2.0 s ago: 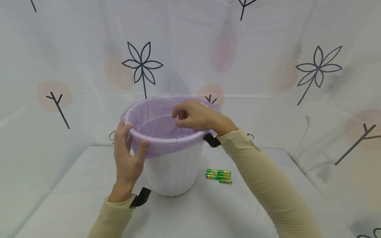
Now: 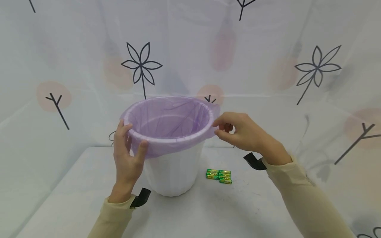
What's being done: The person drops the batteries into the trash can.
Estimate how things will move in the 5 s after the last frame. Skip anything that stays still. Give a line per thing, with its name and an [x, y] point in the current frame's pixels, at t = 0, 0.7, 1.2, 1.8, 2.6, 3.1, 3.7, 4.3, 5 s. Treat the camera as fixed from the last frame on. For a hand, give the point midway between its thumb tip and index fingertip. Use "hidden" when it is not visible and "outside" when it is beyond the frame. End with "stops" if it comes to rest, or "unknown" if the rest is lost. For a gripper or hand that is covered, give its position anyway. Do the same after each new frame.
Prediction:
right hand: [222, 131] [223, 154] [222, 166] [221, 171] [224, 175] [226, 179] [227, 181] [227, 182] [226, 186]

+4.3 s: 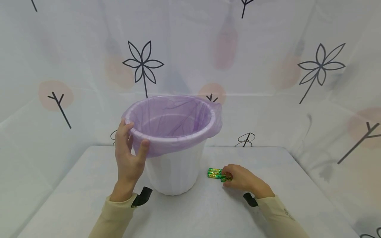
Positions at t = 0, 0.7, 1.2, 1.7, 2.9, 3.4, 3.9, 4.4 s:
green and gold battery: [226, 180] [225, 182] [222, 189] [222, 190] [226, 174] [227, 156] [220, 139] [207, 124]
right hand: [229, 182] [228, 185] [227, 193] [228, 194] [231, 178] [234, 161] [226, 143] [215, 127]

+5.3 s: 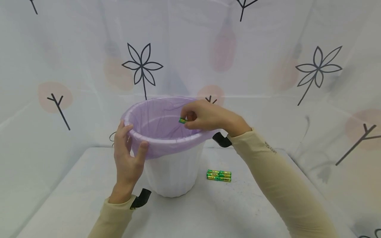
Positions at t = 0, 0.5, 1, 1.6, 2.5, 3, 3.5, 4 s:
right hand: [191, 125] [187, 125] [184, 126] [183, 126] [197, 121] [213, 124] [223, 146] [225, 161]

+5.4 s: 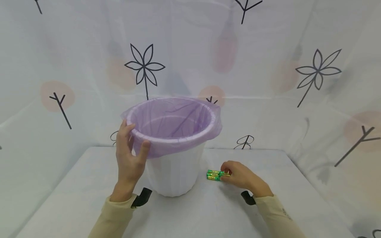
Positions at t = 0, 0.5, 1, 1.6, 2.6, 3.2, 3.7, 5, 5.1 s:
green and gold battery: hidden [225, 180] [224, 180] [223, 183] [222, 184] [222, 182] [221, 178] [218, 163] [218, 159]
right hand: [227, 177] [227, 179] [226, 182] [227, 186] [227, 187] [228, 184] [226, 182] [225, 167] [225, 162]

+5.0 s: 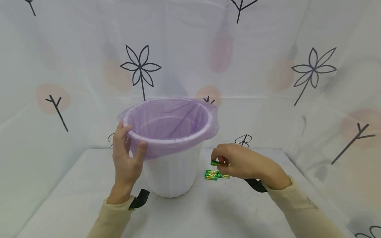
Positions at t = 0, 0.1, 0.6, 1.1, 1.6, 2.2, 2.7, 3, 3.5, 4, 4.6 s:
green and gold battery: [217, 163] [216, 160] [208, 140] [192, 124] [184, 121] [177, 124] [175, 127] [175, 127] hidden hidden hidden
right hand: [223, 167] [223, 163] [214, 144] [202, 127] [192, 124] [185, 127] [183, 130] [183, 130] [182, 129] [187, 123] [202, 120]

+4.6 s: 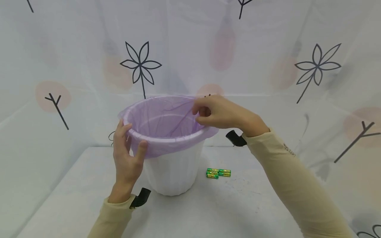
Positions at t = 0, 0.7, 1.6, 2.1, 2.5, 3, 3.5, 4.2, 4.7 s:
right hand: [203, 118] [222, 125] [226, 151] [219, 163] [218, 170] [216, 174] [215, 177] [214, 179] [213, 180]

